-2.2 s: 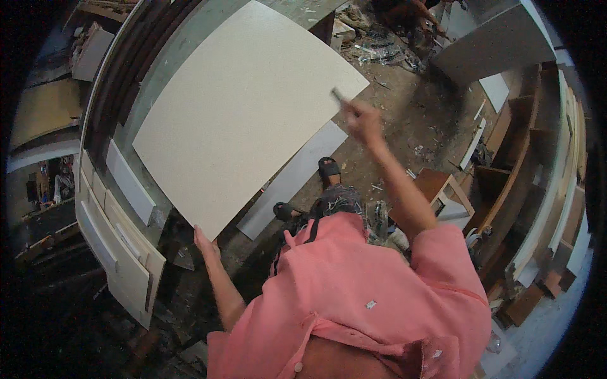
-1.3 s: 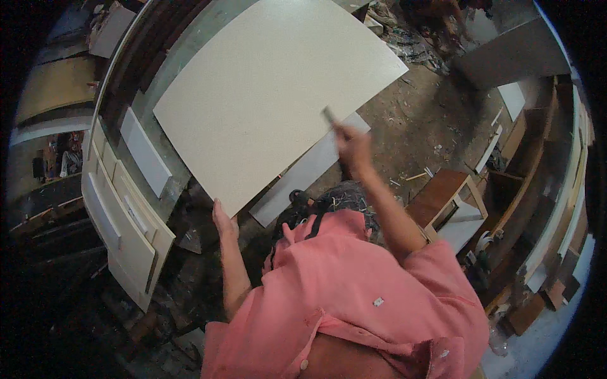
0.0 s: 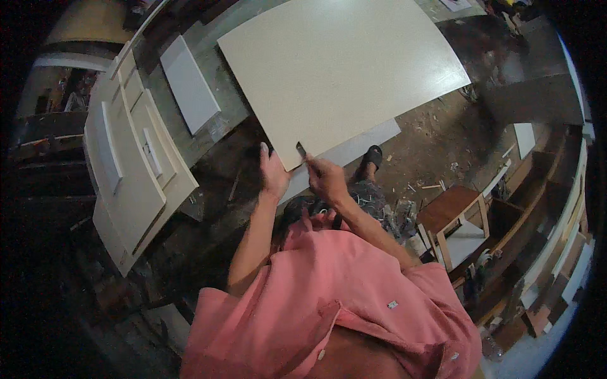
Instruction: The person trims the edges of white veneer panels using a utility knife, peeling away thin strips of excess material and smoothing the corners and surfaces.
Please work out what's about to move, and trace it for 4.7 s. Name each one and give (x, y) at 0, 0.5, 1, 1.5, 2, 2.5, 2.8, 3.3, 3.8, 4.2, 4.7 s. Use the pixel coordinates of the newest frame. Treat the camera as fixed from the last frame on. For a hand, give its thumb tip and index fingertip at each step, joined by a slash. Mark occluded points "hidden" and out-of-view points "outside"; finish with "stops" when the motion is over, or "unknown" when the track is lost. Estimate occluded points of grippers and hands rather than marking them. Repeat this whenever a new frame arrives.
utility knife blade: (303, 152) (307, 147) (295, 149) (445, 114) (444, 78) (446, 74) (443, 74) (443, 77) (446, 80) stops
left hand: (264, 147)/(290, 138) (249, 153)/(287, 142) (260, 149)/(290, 141) (270, 141)/(273, 142) (249, 142)/(246, 145) (242, 144)/(245, 151) (241, 146)/(243, 153) (241, 146)/(245, 152) (248, 146)/(252, 153) stops
right hand: (323, 161)/(319, 151) (307, 162)/(306, 153) (311, 158)/(308, 148) (440, 118)/(443, 113) (444, 80)/(442, 77) (444, 76)/(444, 74) (441, 77)/(442, 76) (441, 79)/(444, 76) (443, 80)/(446, 78) stops

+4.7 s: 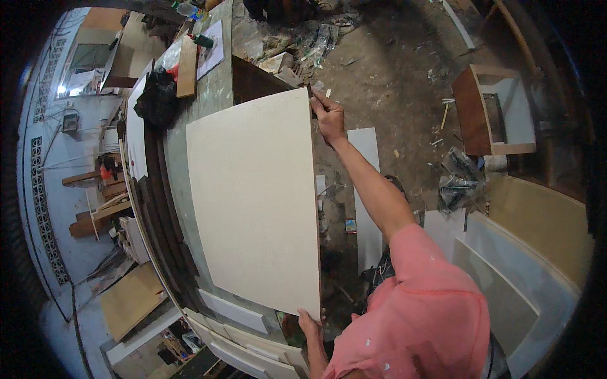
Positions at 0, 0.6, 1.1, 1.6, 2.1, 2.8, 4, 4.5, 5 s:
utility knife blade: (310, 93) (309, 100) (308, 114) (307, 119) (311, 169) (312, 263) (351, 183) (310, 141) (268, 258)
thin white veneer strip: hidden hidden (315, 113) (316, 120) (322, 173) (326, 264) hidden hidden hidden
left hand: (297, 308)/(307, 303) (296, 309)/(305, 304) (295, 311)/(305, 306) (296, 310)/(308, 307) (297, 308)/(308, 302) (296, 303)/(305, 295) (306, 306)/(315, 303) (331, 307)/(334, 300) (324, 301)/(331, 300)
right hand: (311, 100)/(311, 89) (311, 110)/(310, 99) (311, 122)/(309, 111) (310, 129)/(307, 116) (313, 179)/(312, 165) (317, 267)/(314, 261) (350, 190)/(346, 190) (314, 150)/(311, 151) (269, 254)/(265, 254)

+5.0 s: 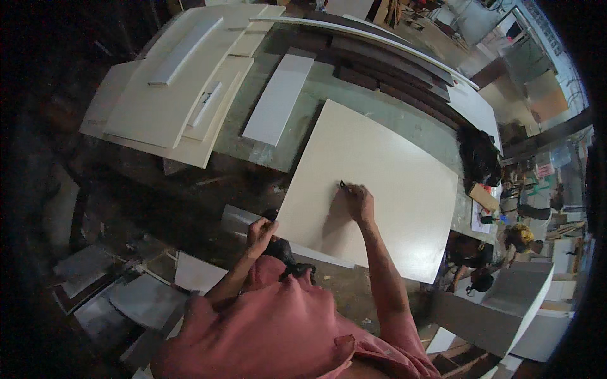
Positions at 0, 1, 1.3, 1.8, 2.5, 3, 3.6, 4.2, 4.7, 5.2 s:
utility knife blade: (344, 187) (341, 107) (339, 103) (336, 109) (333, 119) (340, 105) (336, 104) (332, 117) (324, 128) (319, 144)
left hand: (277, 222)/(274, 228) (282, 220)/(278, 222) (281, 227)/(276, 228) (284, 240)/(285, 238) (281, 240)/(282, 240) (283, 243)/(284, 243) (283, 243)/(283, 239) (278, 243)/(281, 237) (282, 243)/(285, 238) (285, 246)/(284, 246)
right hand: (349, 192)/(349, 186) (343, 114)/(343, 106) (341, 111)/(341, 103) (341, 115)/(339, 106) (333, 123)/(333, 120) (338, 112)/(338, 107) (342, 109)/(341, 103) (335, 119)/(337, 119) (328, 130)/(325, 123) (322, 151)/(320, 146)

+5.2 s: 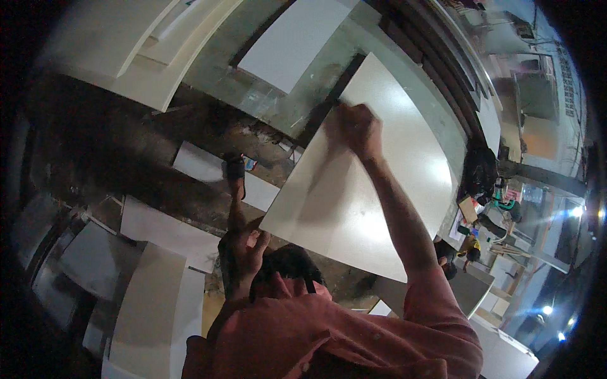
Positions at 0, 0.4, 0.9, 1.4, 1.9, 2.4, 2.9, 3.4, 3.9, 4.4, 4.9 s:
utility knife blade: (340, 104) (359, 81) (372, 65) (363, 67) (367, 68) (341, 88) (370, 67) (341, 97) (347, 97) (338, 109) (360, 108)
left hand: (266, 232)/(262, 227) (265, 231)/(265, 219) (263, 231)/(262, 224) (265, 234)/(267, 227) (266, 236)/(266, 229) (267, 234)/(267, 227) (266, 236)/(268, 228) (263, 236)/(261, 232) (265, 233)/(262, 227) (265, 235)/(260, 222) (271, 229)/(269, 211)
right hand: (341, 114)/(340, 106) (354, 97)/(356, 93) (371, 73)/(371, 66) (365, 74)/(363, 65) (362, 75)/(362, 76) (351, 95)/(351, 86) (366, 76)/(366, 71) (344, 104)/(341, 97) (343, 114)/(340, 104) (343, 114)/(342, 107) (365, 107)/(364, 99)

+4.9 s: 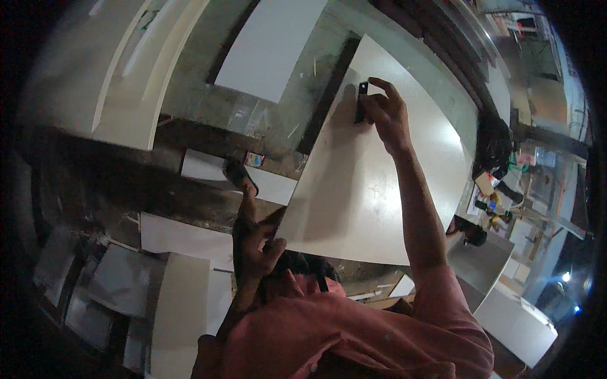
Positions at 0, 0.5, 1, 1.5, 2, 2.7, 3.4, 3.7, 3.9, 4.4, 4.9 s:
utility knife blade: (361, 100) (363, 147) (362, 81) (351, 70) (349, 79) (370, 64) (359, 46) (352, 39) (368, 59) (355, 53) (352, 71)
left hand: (285, 241)/(281, 222) (296, 198)/(285, 192) (296, 196)/(286, 190) (324, 42)/(323, 35) (318, 28)/(319, 24) (312, 29)/(313, 25) (320, 37)/(319, 30) (320, 39)/(321, 31) (321, 37)/(322, 30) (322, 31)/(321, 25) (348, 67)/(342, 61)
right hand: (367, 99)/(364, 89) (363, 153)/(362, 148) (370, 93)/(369, 80) (360, 82)/(358, 68) (362, 93)/(357, 75) (373, 85)/(370, 64) (362, 55)/(362, 47) (357, 52)/(358, 43) (370, 61)/(371, 52) (363, 66)/(360, 52) (358, 78)/(355, 70)

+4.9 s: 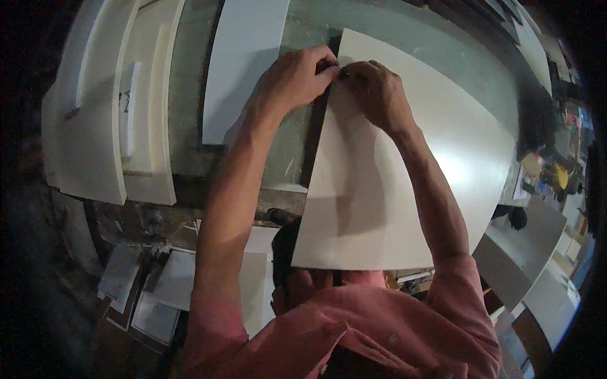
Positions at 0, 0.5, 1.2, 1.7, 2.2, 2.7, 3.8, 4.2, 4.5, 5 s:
utility knife blade: (342, 73) (327, 115) (308, 198) (308, 191) (298, 230) hidden (395, 243) (387, 240) (361, 242) (355, 238)
thin white veneer strip: hidden (319, 110) (291, 197) (296, 189) (289, 226) (291, 232) hidden hidden hidden hidden
left hand: (336, 71)/(330, 63) (322, 111)/(318, 105) (295, 198)/(296, 192) (300, 191)/(298, 183) (290, 233)/(287, 227) (289, 242)/(286, 240) (276, 218)/(278, 214) (289, 218)/(295, 218) (287, 219)/(293, 221) (289, 215)/(298, 217)
right hand: (352, 80)/(346, 71) (338, 121)/(334, 116) (319, 208)/(311, 197) (323, 198)/(315, 192) (310, 244)/(300, 232) (309, 250)/(300, 241) (397, 241)/(400, 227) (390, 240)/(396, 232) (361, 246)/(368, 238) (351, 242)/(357, 234)

